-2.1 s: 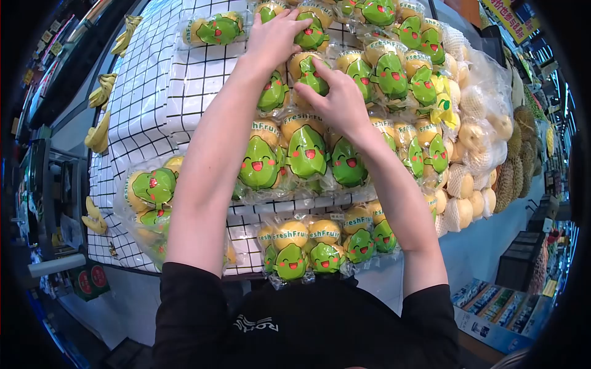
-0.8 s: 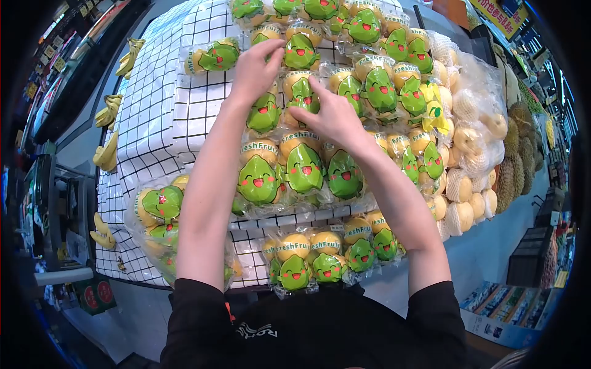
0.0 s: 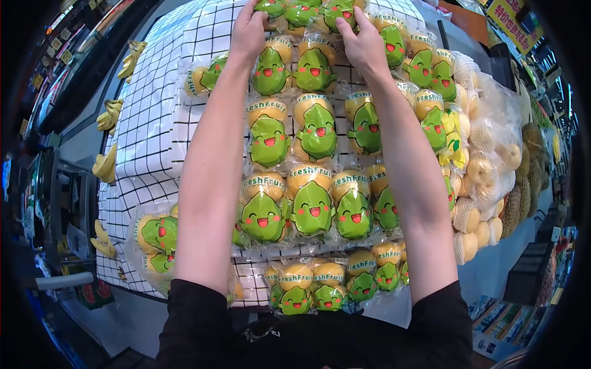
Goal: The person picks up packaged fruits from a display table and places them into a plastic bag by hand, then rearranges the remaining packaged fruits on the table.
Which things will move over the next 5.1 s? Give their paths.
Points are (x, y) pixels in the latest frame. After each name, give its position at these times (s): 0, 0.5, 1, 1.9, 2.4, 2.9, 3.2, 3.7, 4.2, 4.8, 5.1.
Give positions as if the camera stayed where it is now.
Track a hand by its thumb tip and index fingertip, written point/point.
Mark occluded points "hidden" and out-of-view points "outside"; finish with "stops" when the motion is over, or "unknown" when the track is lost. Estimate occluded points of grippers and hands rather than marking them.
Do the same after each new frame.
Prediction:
green cartoon pear pack: (365, 125) (365, 125) (365, 125) (375, 130) (367, 116) (365, 101) (362, 98) (366, 80) (364, 74) (365, 70) (364, 64)
green cartoon pear pack: (404, 100) (404, 100) (404, 100) (413, 145) (414, 156) (416, 163) (419, 163) (416, 154) (394, 163) (377, 142) (373, 133)
left hand: (261, 11)/outside (260, 27)/(250, 13) (348, 139)/(344, 116) (374, 160)/(379, 132) (368, 145)/(369, 120) (361, 133)/(367, 107) (363, 128)/(358, 90) (361, 107)/(361, 68) (360, 100)/(365, 63) (369, 88)/(360, 62) (369, 78)/(360, 52)
right hand: (339, 19)/(357, 6) (328, 67)/(344, 41) (399, 143)/(421, 123) (405, 170)/(423, 134) (400, 181)/(420, 144) (398, 183)/(419, 147) (399, 185)/(419, 148) (394, 174)/(415, 140) (378, 180)/(388, 150) (352, 156)/(377, 117) (354, 149)/(370, 108)

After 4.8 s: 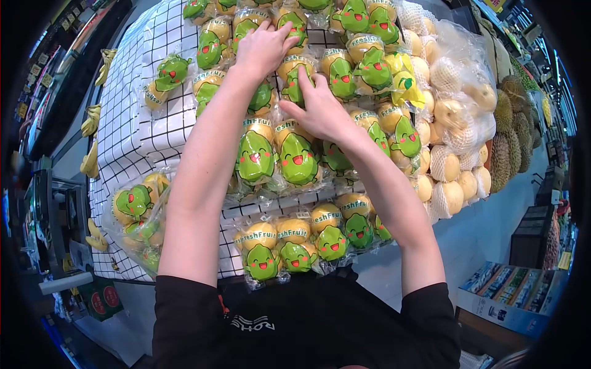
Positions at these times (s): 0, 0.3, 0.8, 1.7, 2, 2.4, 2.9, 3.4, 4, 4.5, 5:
green cartoon pear pack: (211, 44) (211, 44) (211, 44) (217, 32) (218, 29) (218, 30) (213, 36) stops
green cartoon pear pack: (297, 79) (295, 73) (297, 78) (289, 75) (289, 75) (289, 75) (289, 75) (289, 75) (293, 77) (302, 75) (337, 74)
left hand: (299, 41)/(289, 23) (298, 33)/(287, 14) (289, 37)/(283, 22) (232, 40)/(213, 36) (229, 40)/(211, 32) (230, 38)/(210, 26) (227, 96)/(195, 75) (228, 81)/(200, 63) (261, 98)/(238, 63) (265, 101)/(249, 65) (275, 95)/(259, 63)
right hand: (288, 103)/(307, 64) (291, 99)/(302, 59) (289, 80)/(319, 50) (282, 41)/(294, 18) (282, 42)/(295, 19) (282, 40)/(295, 19) (253, 115)/(244, 79) (251, 105)/(245, 71) (299, 107)/(294, 74) (294, 104)/(292, 68) (369, 94)/(387, 60)

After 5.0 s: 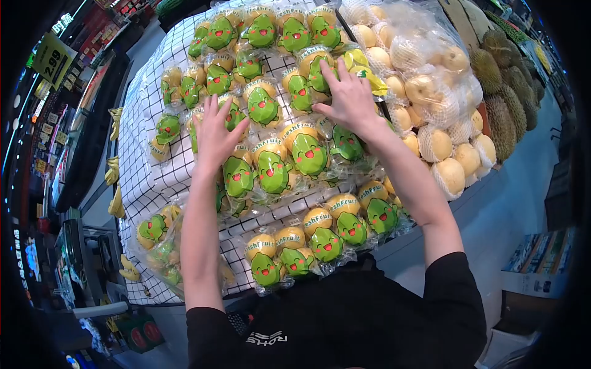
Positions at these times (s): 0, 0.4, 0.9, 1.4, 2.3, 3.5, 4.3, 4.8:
green cartoon pear pack: (297, 90) (303, 91) (285, 67) (287, 68) (283, 60) (284, 64) (283, 60) hidden
green cartoon pear pack: (319, 70) (320, 69) (323, 68) (312, 103) (297, 93) (298, 93) (290, 92) (290, 92)
left hand: (245, 124)/(226, 101) (305, 110)/(306, 81) (291, 86)/(299, 67) (284, 82)/(290, 61) (282, 70)/(288, 53) (292, 82)/(287, 65) (293, 82)/(288, 68) (304, 77)/(300, 65)
right hand: (323, 99)/(325, 62) (325, 95)/(326, 58) (325, 89)/(330, 54) (322, 126)/(315, 91) (299, 113)/(291, 85) (301, 112)/(298, 83) (360, 75)/(373, 55) (385, 67)/(375, 65)

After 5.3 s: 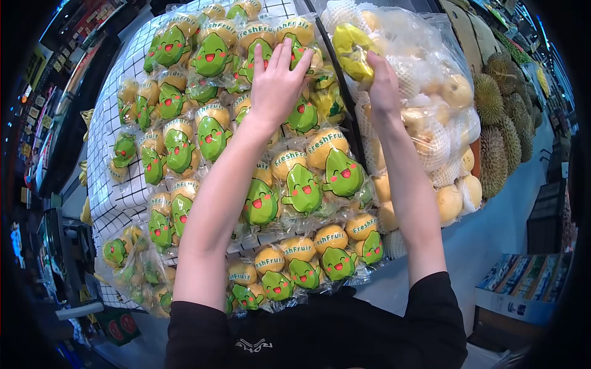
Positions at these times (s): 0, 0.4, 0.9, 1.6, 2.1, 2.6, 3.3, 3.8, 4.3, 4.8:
yellow fruit pack with leaf print: (355, 52) (288, 2) outside (285, 7) stops
yellow fruit pack with leaf print: (328, 101) (328, 101) (328, 101) (328, 101) (328, 101) (328, 101) (326, 102) (324, 101) (328, 92) (333, 135)
left hand: (305, 77)/(312, 50) (304, 90)/(308, 62) (305, 85)/(307, 63) (305, 89)/(298, 49) (304, 92)/(311, 70) (287, 107)/(298, 85) (300, 136)/(308, 111) (301, 135)/(305, 110) stops
right hand: (369, 52)/(354, 50) (287, 6)/(295, 7) (274, 7)/outside (318, 50)/(325, 32) (313, 73)/(320, 53) (326, 119)/(331, 113) (331, 116)/(348, 117) (330, 107)/(340, 98) (348, 80)/(347, 82) (370, 131)/(359, 132)

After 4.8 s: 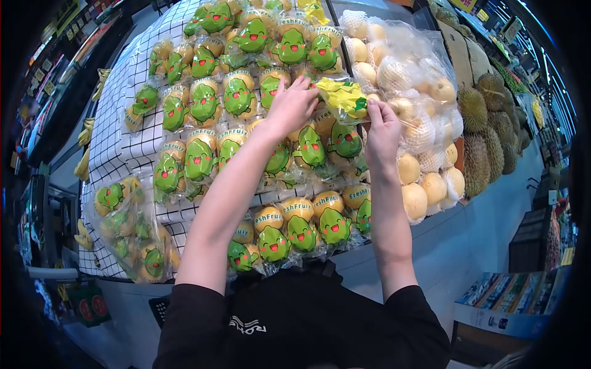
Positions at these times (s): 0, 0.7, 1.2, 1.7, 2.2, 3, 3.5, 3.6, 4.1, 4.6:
yellow fruit pack with leaf print: (344, 99) (267, 158) (206, 249) (192, 248) (191, 250) (184, 251) (181, 248) stops
left hand: (315, 102)/(317, 86) (256, 202)/(231, 148) (194, 276)/(173, 244) (173, 270)/(171, 254) (185, 276)/(174, 256) (172, 262)/(169, 250) (245, 200)/(241, 182) (283, 162)/(274, 141) (344, 68)/(321, 54) (340, 45)/(334, 49)
right hand: (372, 100)/(364, 101) (260, 197)/(262, 164) (183, 263)/(187, 243) (164, 252)/(181, 242) (170, 242)/(177, 236) (175, 259)/(174, 238) (345, 85)/(355, 76) (339, 82)/(357, 68) (337, 91)/(350, 68) (340, 80)/(359, 53)

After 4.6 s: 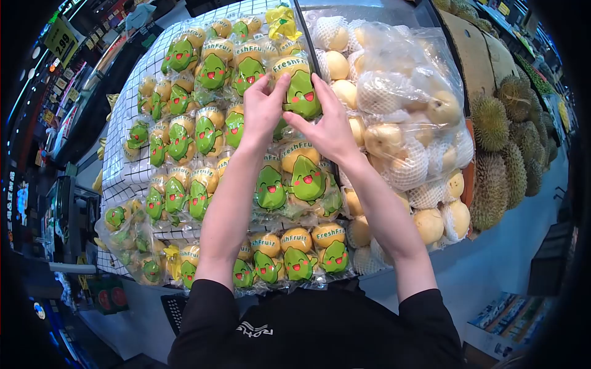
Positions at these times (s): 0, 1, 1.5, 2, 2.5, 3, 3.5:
green cartoon pear pack: (277, 106) (277, 106) (277, 106) (281, 111) (278, 109) (273, 110) (269, 118)
green cartoon pear pack: (298, 89) (310, 100) (306, 94) (306, 107) stops
left hand: (287, 73)/(288, 76) (302, 100)/(291, 85) (293, 97)/(286, 84) (289, 135)/(284, 111) (284, 136)/(282, 116) (282, 138)/(281, 116) (259, 150)/(261, 120)
right hand: (288, 118)/(318, 76) (303, 111)/(316, 88) (300, 106)/(310, 81) (306, 122)/(310, 98) (305, 129)/(302, 100) (311, 134)/(303, 107) (313, 130)/(305, 106)

